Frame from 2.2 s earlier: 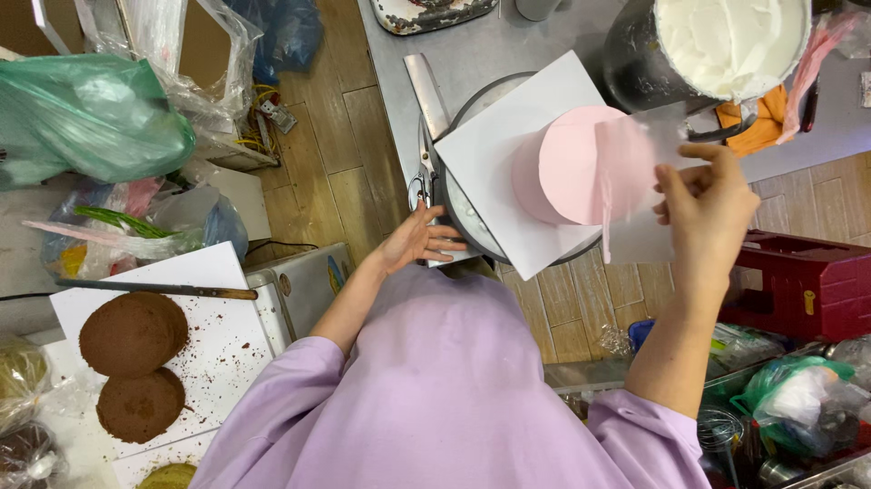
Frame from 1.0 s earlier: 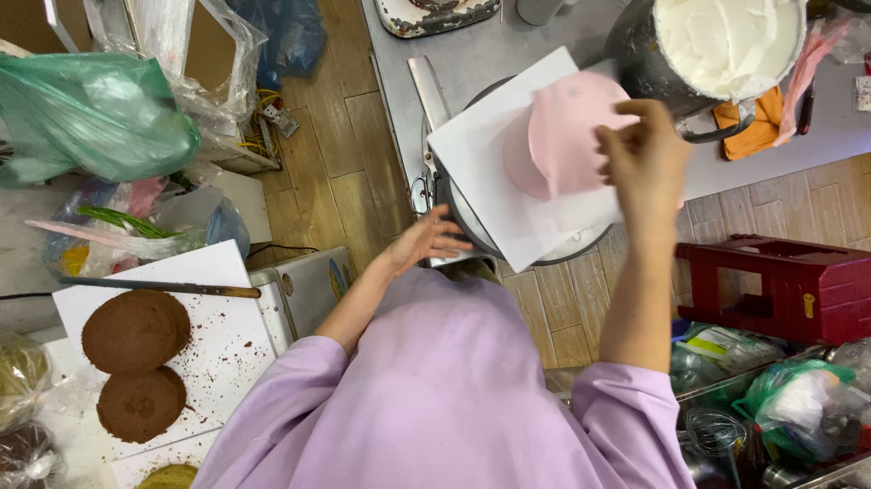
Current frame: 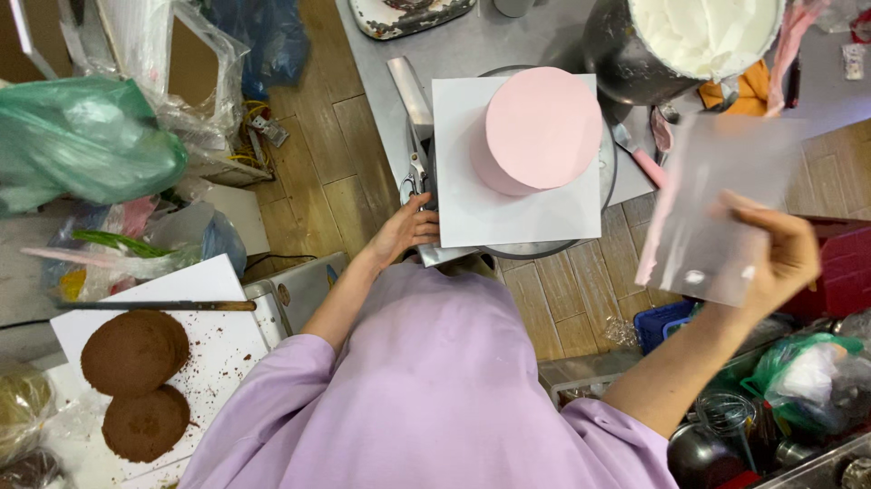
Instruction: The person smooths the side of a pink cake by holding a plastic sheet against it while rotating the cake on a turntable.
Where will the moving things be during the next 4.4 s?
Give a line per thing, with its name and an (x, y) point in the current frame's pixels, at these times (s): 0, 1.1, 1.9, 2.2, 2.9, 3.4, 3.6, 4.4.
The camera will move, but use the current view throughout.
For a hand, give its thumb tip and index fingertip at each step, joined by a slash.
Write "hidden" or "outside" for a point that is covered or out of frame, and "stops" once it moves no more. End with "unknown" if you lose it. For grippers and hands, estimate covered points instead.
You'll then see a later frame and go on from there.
pink frosted cake on square white board: (535, 133) (551, 130) (520, 142) (542, 133) (529, 167) (532, 168) (528, 169) (532, 178)
round metal turntable: (524, 162) (515, 163) (509, 162) (509, 163) (510, 159) (509, 162) (507, 164) (515, 180)
clear plastic scraper sheet: (717, 208) (587, 173) (568, 167) (591, 157) (579, 183) (587, 175) (630, 180) (619, 213)
left hand: (412, 198)/(431, 194) (383, 173)/(421, 173) (331, 173)/(387, 158) (344, 182)/(399, 173) (378, 195)/(440, 201) (375, 201)/(439, 205) (378, 205)/(440, 209) (408, 253)/(450, 232)
right hand: (752, 223)/(748, 216) (608, 171)/(616, 157) (590, 165)/(599, 149) (614, 154)/(625, 138) (610, 178)/(618, 159) (611, 173)/(618, 153) (645, 177)/(653, 159) (643, 206)/(642, 184)

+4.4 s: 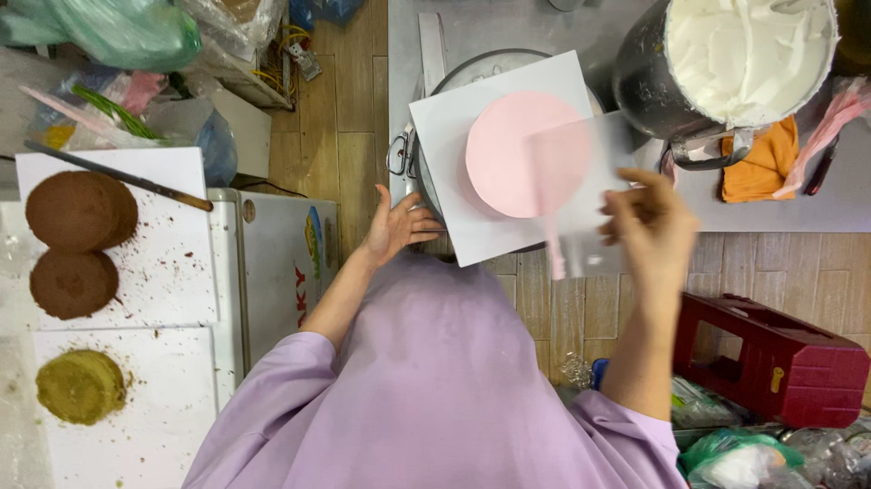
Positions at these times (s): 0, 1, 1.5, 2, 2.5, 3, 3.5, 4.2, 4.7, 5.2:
pink frosted cake on square white board: (524, 155) (517, 102) (507, 108) (509, 126) (536, 109) (507, 106) (508, 127) (508, 122) (513, 128) (533, 114)
clear plastic scraper sheet: (585, 194) (633, 90) (581, 147) (564, 194) (591, 178) (560, 173) (571, 198) (616, 111) (581, 191) (593, 191)
left hand: (376, 186)/(431, 188) (375, 201)/(420, 183) (398, 226)/(449, 212) (399, 214)/(462, 205) (391, 209)/(441, 202) (360, 214)/(411, 183) (351, 210)/(407, 174) (350, 204)/(408, 172) (375, 206)/(432, 193) (360, 204)/(407, 182)
right hand: (610, 192)/(617, 171) (624, 135)/(632, 114) (576, 187)/(579, 169) (556, 233)/(562, 215) (571, 218)/(579, 202) (549, 217)/(556, 200) (562, 241)/(566, 225) (613, 149)/(616, 144) (573, 225)/(581, 220) (576, 226)/(585, 218)

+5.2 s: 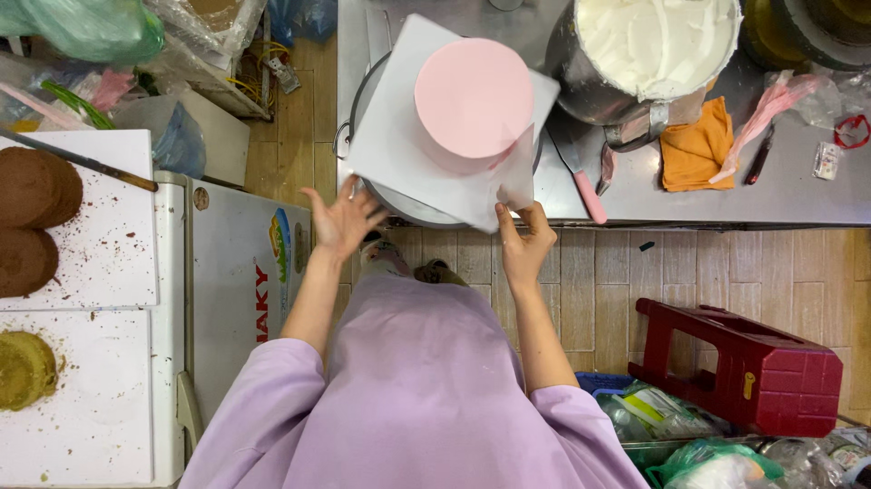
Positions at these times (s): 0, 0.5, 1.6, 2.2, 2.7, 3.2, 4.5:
pink frosted cake on square white board: (470, 107) (442, 99) (462, 93) (438, 110) (467, 108) (437, 90) (456, 91)
clear plastic scraper sheet: (514, 171) (488, 151) (506, 160) (483, 168) (513, 166) (484, 144) (588, 194)
left hand: (299, 189)/(355, 174) (291, 194)/(348, 170) (330, 192)/(389, 190) (288, 194)/(344, 168) (332, 196)/(373, 189) (289, 197)/(344, 168) (339, 196)/(394, 187)
right hand: (500, 205)/(509, 198) (476, 188)/(484, 184) (490, 192)/(499, 185) (474, 203)/(482, 193) (499, 201)/(507, 194) (475, 182)/(483, 176) (606, 218)/(608, 209)

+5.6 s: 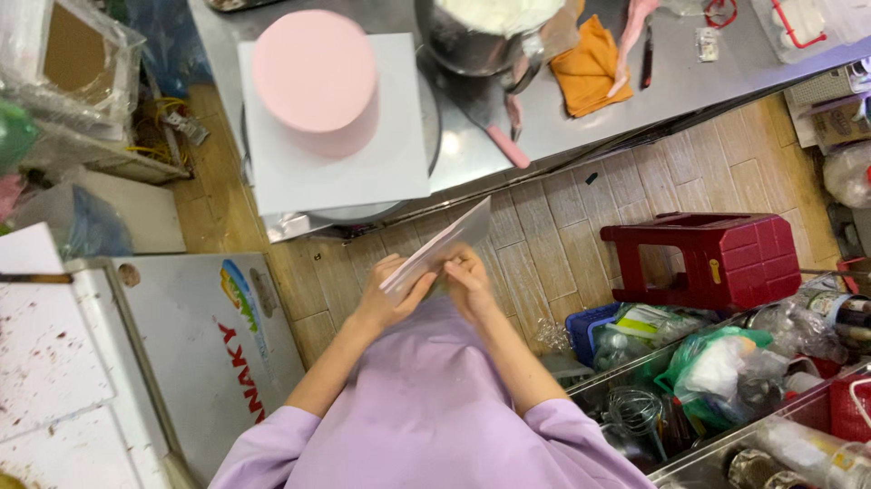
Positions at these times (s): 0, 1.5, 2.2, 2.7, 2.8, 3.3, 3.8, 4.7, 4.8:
pink frosted cake on square white board: (318, 87) (318, 87) (311, 82) (300, 93) (300, 92) (302, 92) (307, 87) stops
clear plastic scraper sheet: (438, 246) (377, 258) (384, 244) (383, 239) (381, 234) (370, 238) (368, 225) stops
piping bag of pink frosting: (634, 27) (565, 63) (656, 13) (658, 65) (655, 66) (576, 105) (451, 107) stops
orange cloth: (589, 68) (523, 112) (577, 80) stops
left hand: (433, 277)/(430, 269) (373, 284)/(359, 282) (381, 268)/(369, 269) (378, 266)/(367, 273) (374, 267)/(365, 271) (357, 268)/(349, 275) (342, 262)/(335, 264) stops
right hand: (454, 258)/(450, 242) (516, 117)/(520, 118) (645, 20)/(644, 18) (656, 25)/(641, 28) (656, 27)/(641, 27) (506, 93)/(510, 104) (386, 85)/(399, 116) (376, 86)/(391, 107) (377, 85)/(390, 106)

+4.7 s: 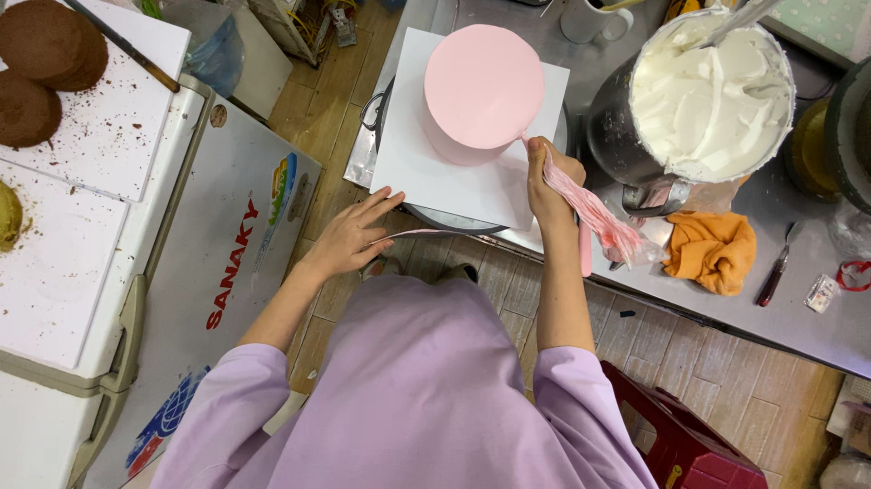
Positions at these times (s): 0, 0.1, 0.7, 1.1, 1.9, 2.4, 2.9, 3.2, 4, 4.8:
pink frosted cake on square white board: (480, 96) (480, 96) (480, 96) (480, 96) (480, 96) (487, 114) (496, 106) (491, 107) (487, 136) (494, 113)
clear plastic scraper sheet: (434, 232) (435, 233) (454, 248) (559, 290) (571, 243) (595, 179) (566, 154) (532, 167) (525, 198) (517, 182)
piping bag of pink frosting: (588, 208) (589, 209) (760, 292) (768, 202) stops
small dark-handled palette knife: (776, 268) (776, 268) (776, 268) (798, 229) (800, 272) stops
left hand: (390, 248)/(380, 246) (390, 248)/(381, 245) (419, 273)/(411, 262) (539, 316)/(539, 298) (453, 289)/(459, 256) (367, 182)/(383, 166) (384, 205)/(402, 190) (384, 205)/(405, 196) (358, 193)/(418, 200) (313, 186)/(377, 179)
right hand: (534, 137)/(531, 158) (537, 137)/(531, 158) (673, 287)/(678, 292) (730, 242)/(748, 230) (565, 264)/(564, 257) (578, 220)/(585, 205) (542, 192)/(550, 172) (514, 208)/(524, 187) (498, 232)/(507, 221) (493, 215)/(499, 208)

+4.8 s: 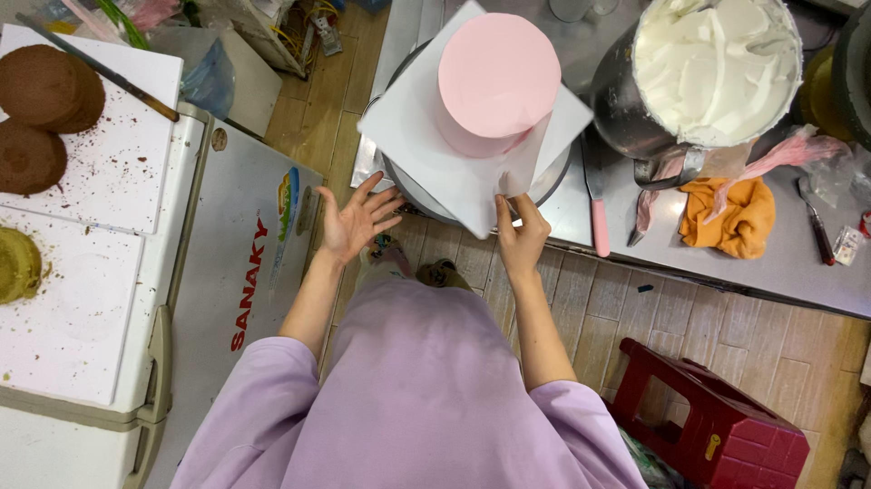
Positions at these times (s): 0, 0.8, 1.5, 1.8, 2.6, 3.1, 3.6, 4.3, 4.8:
pink frosted cake on square white board: (494, 90) (482, 120) (490, 117) (486, 107) (485, 85) (494, 65) (479, 47) (468, 32) (448, 24)
round metal turntable: (476, 132) (480, 133) (464, 132) (455, 124) (453, 110) (465, 95) (452, 85) (442, 69) (436, 60)
clear plastic scraper sheet: (521, 160) (620, 214) (524, 139) (520, 134) (538, 111) (505, 85) (525, 90) (508, 73) (540, 96)
left hand: (317, 188)/(380, 176) (348, 193)/(410, 187) (332, 182)/(400, 179) (343, 181)/(410, 188) (362, 181)/(421, 193) (359, 147)/(411, 162) (342, 119)/(394, 135) (340, 105)/(392, 127) (327, 98)/(384, 118)
right hand: (501, 197)/(506, 189) (610, 238)/(615, 223) (539, 121)/(547, 100) (534, 119)/(541, 98) (553, 95)/(562, 71) (525, 69)/(537, 46) (548, 75)/(565, 54) (528, 57)/(545, 39) (554, 80)/(575, 66)

